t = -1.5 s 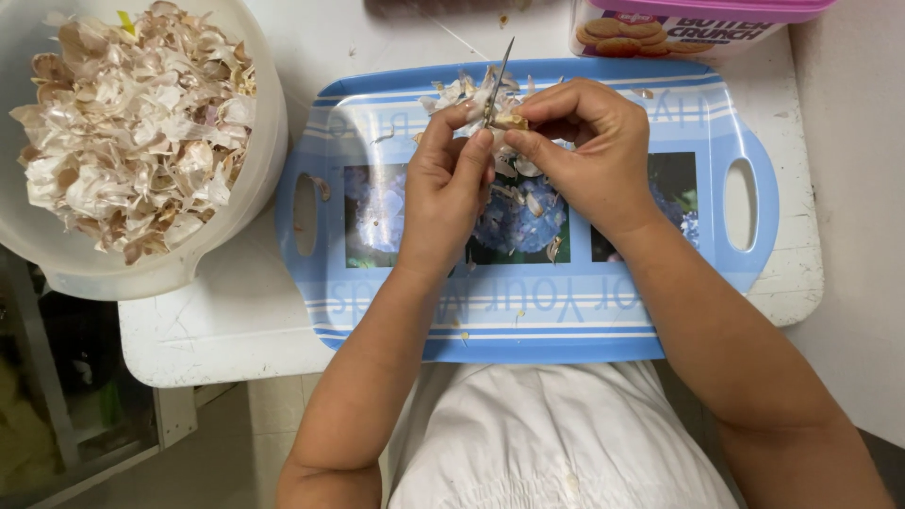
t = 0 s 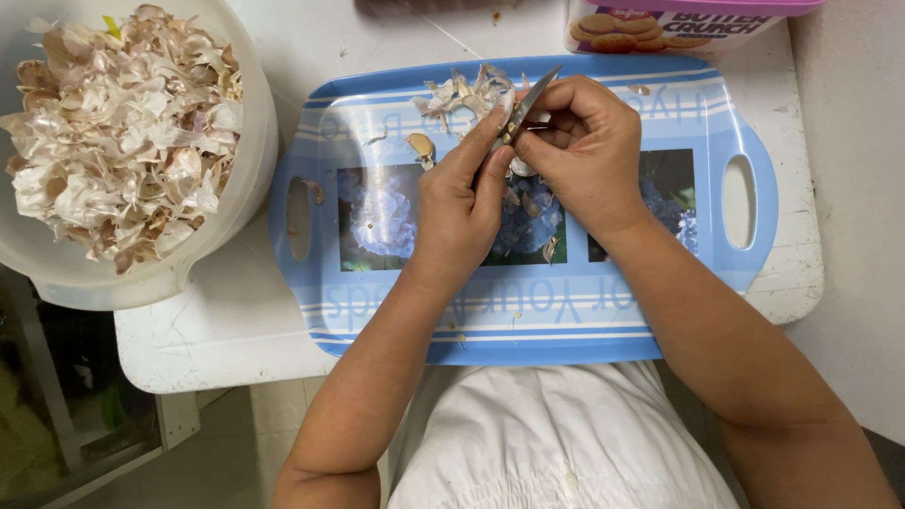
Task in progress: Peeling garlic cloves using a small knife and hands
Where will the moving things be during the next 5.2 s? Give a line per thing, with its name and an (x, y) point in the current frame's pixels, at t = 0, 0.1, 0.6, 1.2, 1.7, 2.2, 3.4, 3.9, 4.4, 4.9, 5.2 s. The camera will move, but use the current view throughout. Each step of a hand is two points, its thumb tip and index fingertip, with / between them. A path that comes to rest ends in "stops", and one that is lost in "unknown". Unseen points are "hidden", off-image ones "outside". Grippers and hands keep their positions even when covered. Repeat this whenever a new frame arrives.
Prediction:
small knife with dark handle: (513, 122) (511, 123) (465, 105) (472, 107) (505, 118) (501, 115) (508, 122) (512, 121) (511, 116) (515, 122) (518, 120)
plump garlic clove: (519, 124) (518, 125) (519, 103) (515, 102) (513, 117) (510, 116) (520, 121) (528, 114) (528, 104) (535, 121) (538, 112)
left hand: (504, 154)/(503, 110) (503, 154)/(503, 110) (465, 130)/(462, 99) (473, 138)/(463, 90) (499, 152)/(491, 98) (493, 147)/(492, 102) (501, 152)/(495, 103) (507, 157)/(506, 111) (498, 150)/(505, 114) (506, 154)/(510, 109) (506, 154)/(510, 109)
right hand: (510, 129)/(527, 117) (509, 129)/(526, 115) (509, 123)/(529, 92) (524, 109)/(521, 83) (516, 115)/(515, 99) (506, 120)/(515, 105) (527, 104)/(535, 67) (530, 109)/(542, 58) (536, 105)/(543, 82) (547, 116)/(546, 84) (527, 134)/(532, 78)

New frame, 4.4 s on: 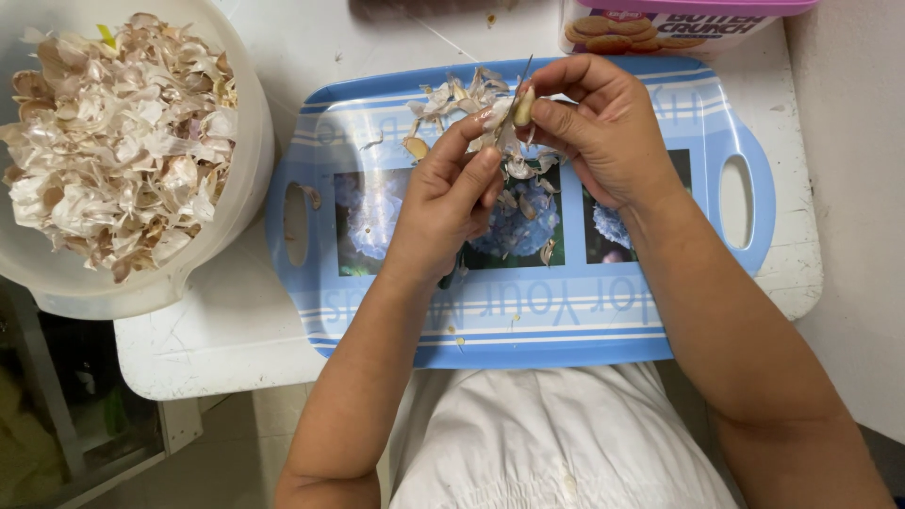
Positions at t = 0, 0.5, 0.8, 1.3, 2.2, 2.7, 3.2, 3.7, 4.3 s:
small knife with dark handle: (506, 119) (510, 125) (514, 123) (516, 128) (512, 127) (488, 120) (507, 124) (496, 124) (493, 116)
plump garlic clove: (523, 107) (531, 124) (534, 115) (546, 87) (525, 117) (525, 109) (533, 93) (526, 103) (538, 97)
left hand: (494, 153)/(501, 118) (502, 157)/(506, 112) (502, 157)/(506, 112) (501, 162)/(506, 117) (502, 159)/(499, 102) (486, 150)/(486, 100) (495, 156)/(482, 95) (490, 154)/(492, 102) (487, 151)/(486, 105)
right hand: (531, 108)/(538, 84) (543, 118)/(541, 87) (523, 137)/(527, 81) (542, 92)/(555, 60) (513, 131)/(529, 108) (518, 126)/(530, 102) (536, 105)/(540, 76) (524, 115)/(536, 84) (547, 99)/(545, 68)

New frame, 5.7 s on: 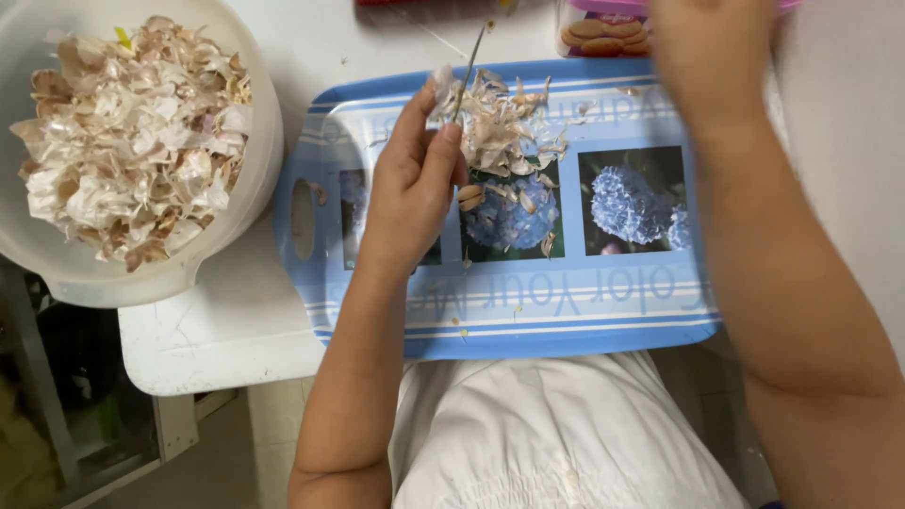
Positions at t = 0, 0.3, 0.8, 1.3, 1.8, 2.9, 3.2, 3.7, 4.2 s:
small knife with dark handle: (460, 96) (425, 94) (437, 175) (502, 229) (521, 215) (551, 221) (550, 221) stops
slender garlic clove: (471, 201) (463, 201) (487, 207) (511, 211) (529, 220) (554, 226) (553, 226) stops
left hand: (453, 133)/(443, 77) (420, 128)/(412, 72) (429, 208)/(438, 168) (485, 260)/(487, 212) (507, 243)/(508, 198) (536, 249)/(538, 202) (536, 243)/(541, 198) (535, 248)/(544, 210) (527, 245)/(537, 220)

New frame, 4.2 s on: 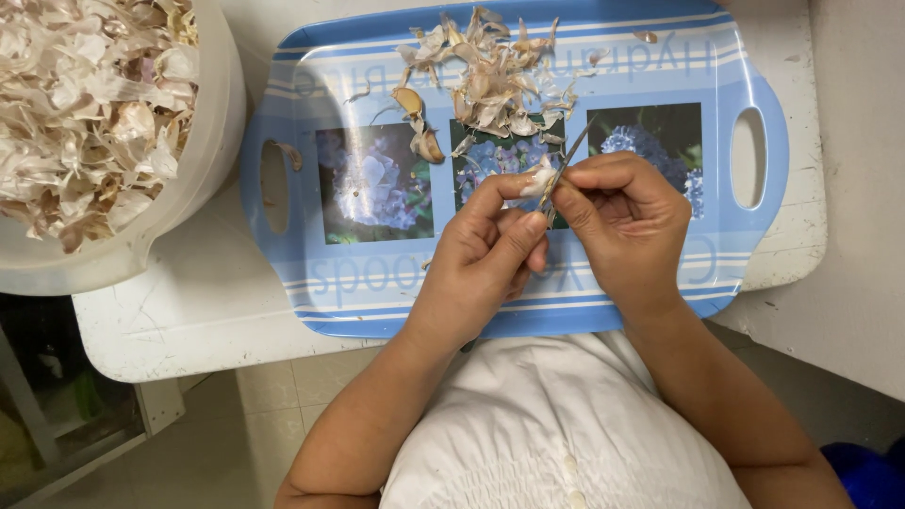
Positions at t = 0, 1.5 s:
small knife with dark handle: (554, 182) (484, 136)
left hand: (534, 215)/(546, 186) (477, 173)/(478, 135)
right hand: (558, 189)/(574, 181) (562, 206)/(555, 172)

